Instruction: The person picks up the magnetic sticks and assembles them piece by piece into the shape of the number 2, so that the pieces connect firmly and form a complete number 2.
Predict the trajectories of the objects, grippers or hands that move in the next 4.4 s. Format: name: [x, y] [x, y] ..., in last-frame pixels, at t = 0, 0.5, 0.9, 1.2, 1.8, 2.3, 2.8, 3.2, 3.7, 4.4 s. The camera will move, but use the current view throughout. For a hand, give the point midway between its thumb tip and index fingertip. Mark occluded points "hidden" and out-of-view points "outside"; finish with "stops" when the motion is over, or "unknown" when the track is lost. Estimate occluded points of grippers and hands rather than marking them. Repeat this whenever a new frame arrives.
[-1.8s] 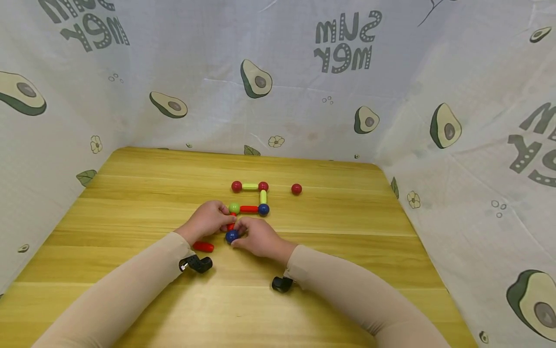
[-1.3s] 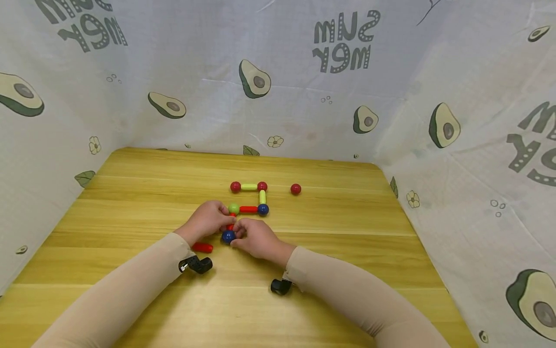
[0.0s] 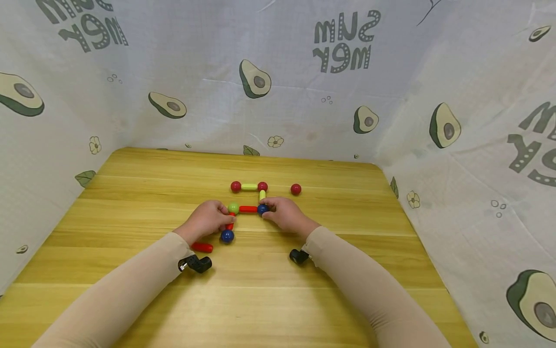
red magnetic stick: [202, 247] [202, 247] [202, 247] [203, 244] [204, 237] [234, 226] [243, 231] [244, 235] stops
left hand: [240, 220] [240, 220] [227, 228] [215, 248] [213, 241] [242, 231] [253, 236] [254, 240] stops

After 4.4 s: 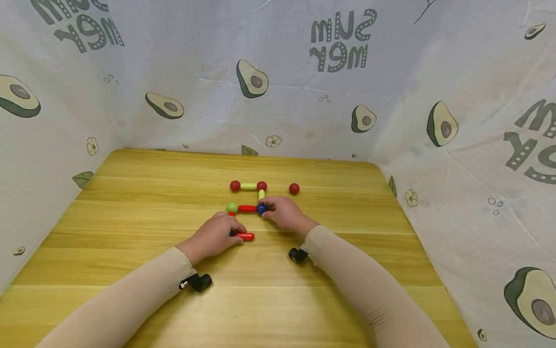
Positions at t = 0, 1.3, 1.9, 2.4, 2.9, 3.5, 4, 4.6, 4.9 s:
red magnetic ball: [294, 189] [295, 189] [295, 193] [288, 207] [274, 222] [261, 232] stops
right hand: [269, 208] [304, 190] [304, 195] [296, 210] [282, 227] [269, 237] stops

